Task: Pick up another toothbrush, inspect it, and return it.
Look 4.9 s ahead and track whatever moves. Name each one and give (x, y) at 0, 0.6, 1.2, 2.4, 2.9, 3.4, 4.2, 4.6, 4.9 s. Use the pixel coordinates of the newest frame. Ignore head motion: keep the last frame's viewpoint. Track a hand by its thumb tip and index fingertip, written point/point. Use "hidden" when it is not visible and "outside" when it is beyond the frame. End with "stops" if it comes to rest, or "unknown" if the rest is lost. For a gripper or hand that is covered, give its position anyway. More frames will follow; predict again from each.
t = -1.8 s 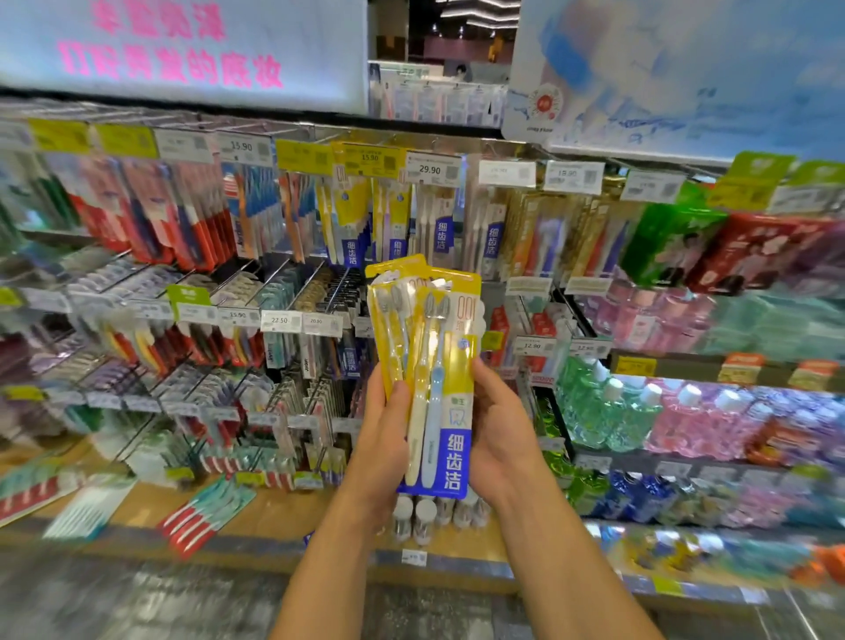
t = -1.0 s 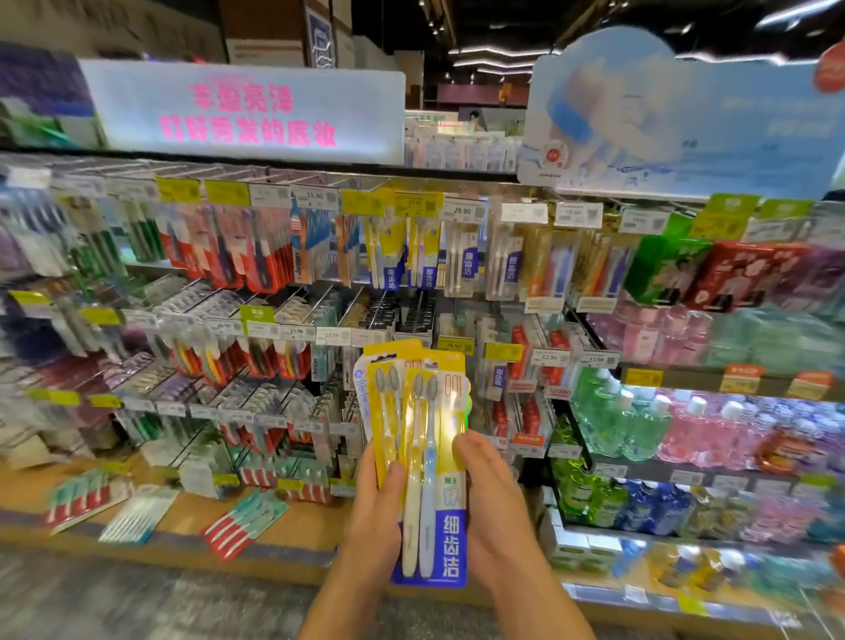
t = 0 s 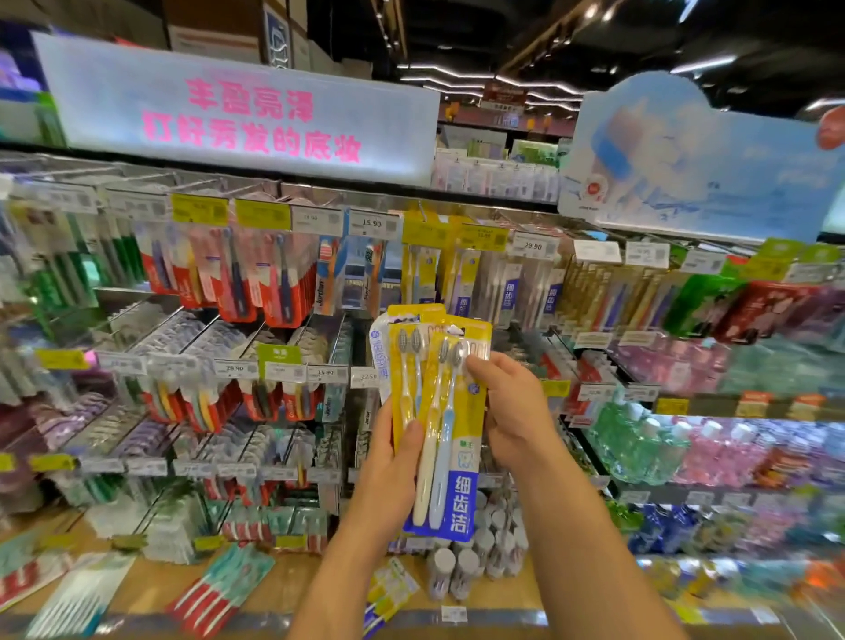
yellow twin toothbrush pack: (450, 429) (466, 386) (482, 316) (468, 288) (467, 284) (466, 279) (456, 266) stops
yellow twin toothbrush pack: (404, 396) (411, 405) (431, 339) (432, 316) (430, 315) (428, 314) (422, 328) stops
red and white Colgate toothbrush packs: (379, 363) (375, 380) (404, 324) (403, 296) (401, 293) (399, 289) (388, 311) (389, 304) (384, 305)
left hand: (413, 418)/(410, 392) (401, 410)/(387, 390) (422, 345)/(409, 325) (427, 317)/(411, 299) unknown
right hand: (465, 363)/(456, 363) (473, 337)/(469, 338) (488, 275)/(485, 274) (479, 258)/(479, 262) unknown

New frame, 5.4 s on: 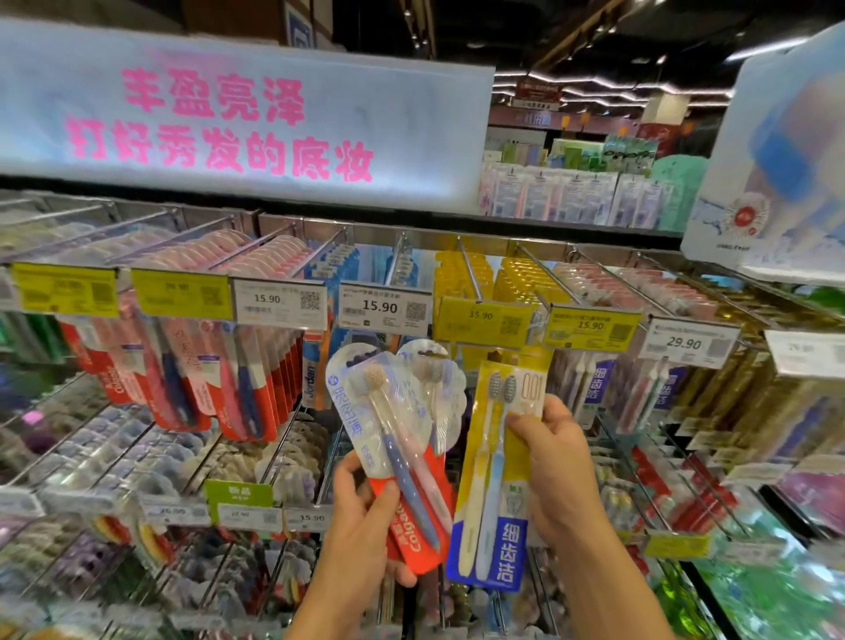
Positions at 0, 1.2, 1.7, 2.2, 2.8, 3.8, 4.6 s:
yellow twin toothbrush pack: (498, 467) (469, 407) (463, 392) (468, 390) hidden hidden hidden
red and white Colgate toothbrush packs: (400, 455) (381, 453) (380, 450) (391, 443) (409, 455) (429, 466) (441, 467)
left hand: (394, 471)/(384, 448) (375, 463)/(369, 439) (371, 460)/(362, 439) (381, 451)/(379, 424) (391, 456)/(379, 414) (409, 459)/(424, 449) (454, 455)/(423, 400)
right hand: (505, 415)/(499, 398) (484, 345)/(509, 322) (479, 338)/(481, 343) (477, 347)/(481, 356) (427, 423)/(440, 416) (451, 429)/(452, 410) (468, 420)/(462, 419)

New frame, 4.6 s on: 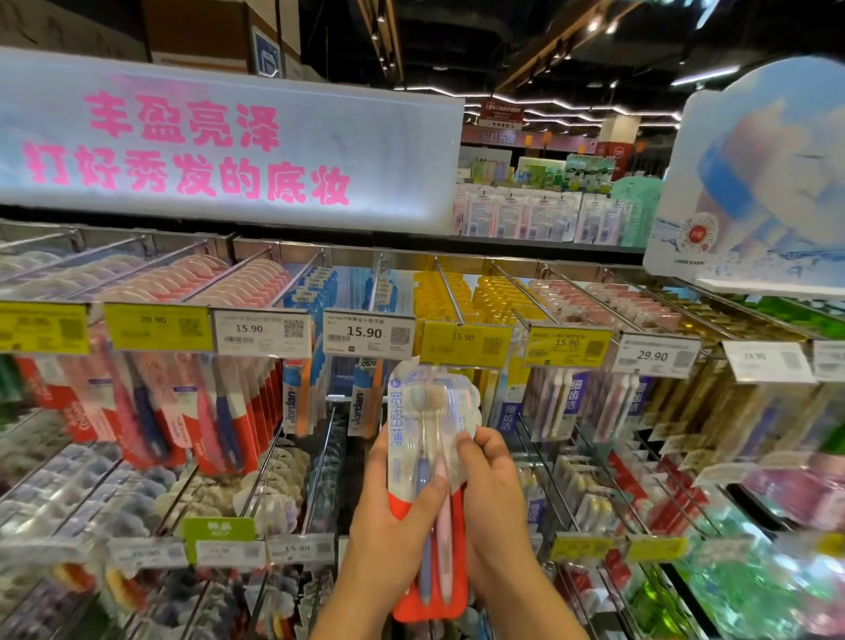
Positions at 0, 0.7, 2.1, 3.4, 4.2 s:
red and white Colgate toothbrush packs: (430, 488) (419, 559) (401, 173) (382, 172) (383, 171)
left hand: (444, 475)/(410, 421) (432, 554)/(398, 479) (421, 152)/(376, 115) (396, 152)/(369, 119) (398, 152)/(372, 119)
right hand: (455, 438)/(449, 438) (453, 484)/(440, 491) (490, 198)/(495, 190) (459, 283)/(457, 283) (465, 276)/(460, 280)

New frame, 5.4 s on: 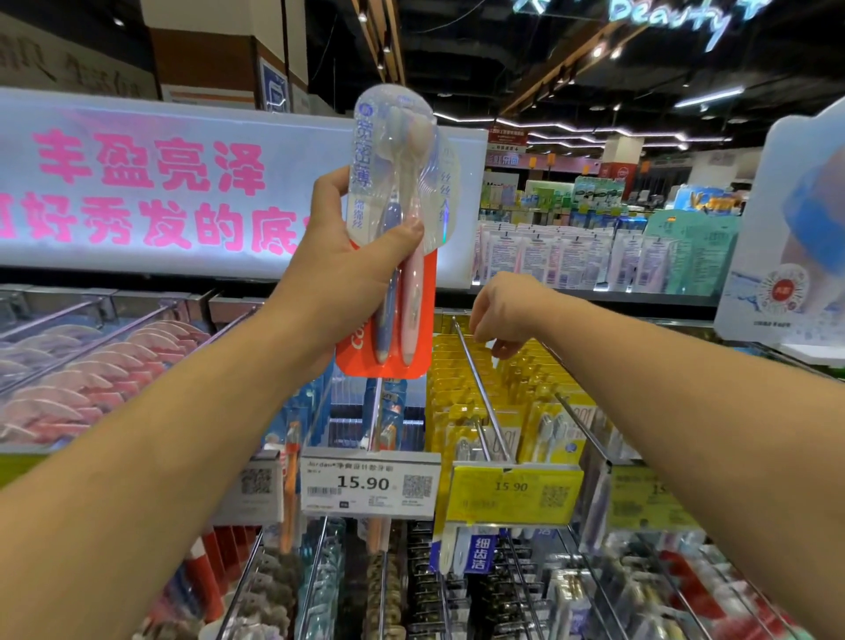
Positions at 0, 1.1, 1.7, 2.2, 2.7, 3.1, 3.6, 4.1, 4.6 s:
red and white Colgate toothbrush packs: (393, 235) (395, 236) (426, 227) (481, 214) (606, 329) outside hidden hidden hidden
left hand: (412, 214)/(375, 171) (411, 213)/(377, 170) (448, 204)/(409, 156) (510, 187)/(460, 129) (705, 331)/(609, 189) outside unknown
right hand: (482, 330)/(478, 329) (476, 344)/(479, 346) (491, 305)/(485, 306) (522, 197)/(486, 235) (644, 275)/(547, 260) outside/(585, 639) unknown

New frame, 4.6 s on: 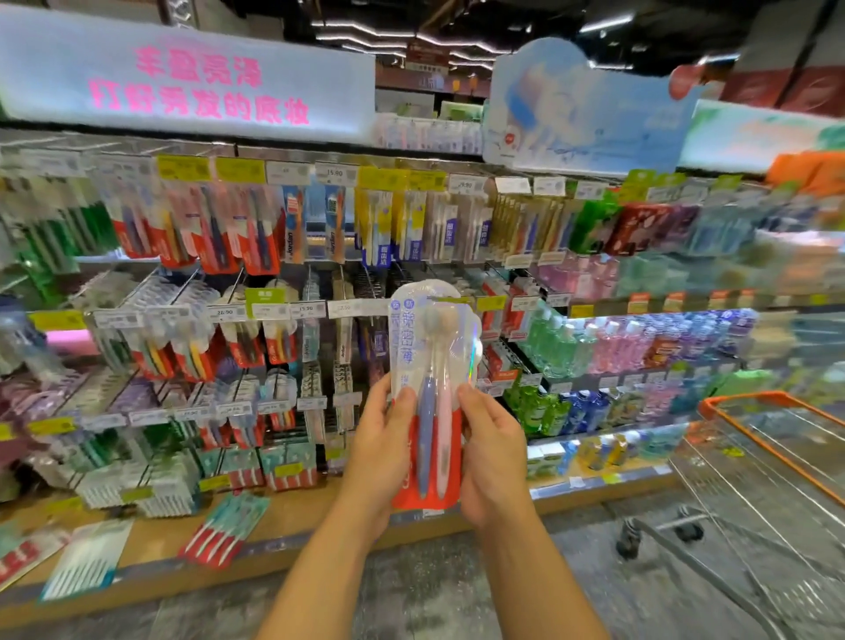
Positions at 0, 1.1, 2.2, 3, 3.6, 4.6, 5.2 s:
red and white Colgate toothbrush packs: (430, 396) (664, 423) (476, 397) (283, 403) (154, 433) (194, 507) (212, 498)
left hand: (410, 385)/(420, 370) (659, 440)/(653, 432) (461, 424)/(452, 406) (265, 434)/(263, 415) (125, 469)/(128, 448) (181, 534)/(193, 523) (200, 529)/(205, 515)
right hand: (459, 389)/(438, 391) (687, 419)/(671, 422) (501, 398)/(484, 402) (309, 402)/(292, 410) (188, 438)/(168, 451) (231, 499)/(213, 507) (228, 492)/(216, 499)

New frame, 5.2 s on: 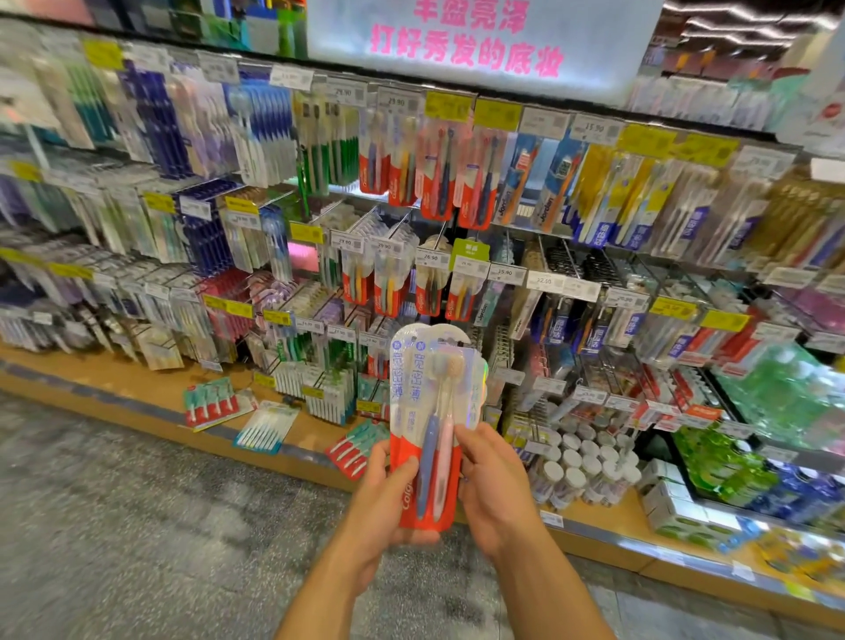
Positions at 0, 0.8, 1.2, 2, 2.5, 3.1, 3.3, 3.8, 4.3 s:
red and white Colgate toothbrush packs: (433, 426) (417, 336) (391, 319) (315, 318) (338, 300) (347, 323) (350, 336) (347, 350) (343, 351)
left hand: (418, 451)/(421, 439) (408, 351)/(409, 346) (383, 336)/(384, 332) (300, 339)/(298, 330) (327, 320)/(321, 312) (341, 337)/(331, 332) (343, 349)/(334, 343) (342, 364)/(333, 356) (340, 362)/(331, 353)
right hand: (450, 427)/(439, 429) (461, 317)/(436, 318) (437, 299)/(406, 303) (330, 298)/(327, 292) (355, 287)/(351, 282) (362, 308)/(359, 298) (367, 322)/(364, 308) (370, 337)/(361, 322) (356, 333)/(358, 322)

